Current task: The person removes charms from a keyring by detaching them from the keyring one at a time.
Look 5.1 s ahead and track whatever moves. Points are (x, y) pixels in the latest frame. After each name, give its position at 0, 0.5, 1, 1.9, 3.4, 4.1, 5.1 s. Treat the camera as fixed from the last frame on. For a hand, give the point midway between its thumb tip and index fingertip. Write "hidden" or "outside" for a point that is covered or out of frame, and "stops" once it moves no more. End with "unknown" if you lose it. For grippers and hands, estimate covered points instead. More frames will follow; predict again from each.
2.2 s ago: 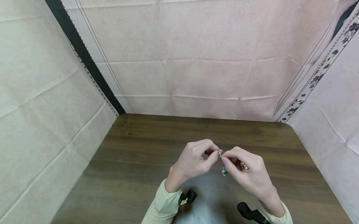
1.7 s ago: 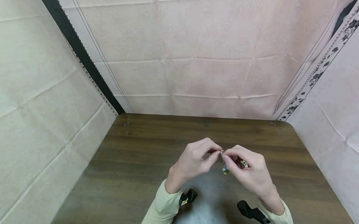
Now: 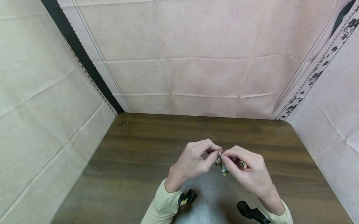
keyring with small metal keys: (218, 159) (218, 160) (218, 159) (217, 152) (199, 158) (192, 158) (185, 161)
colorful figurine charm: (224, 170) (225, 171) (223, 170) (224, 166) (232, 166) (227, 168) (226, 171)
left hand: (220, 152) (218, 154) (216, 153) (214, 148) (200, 153) (193, 154) (187, 154)

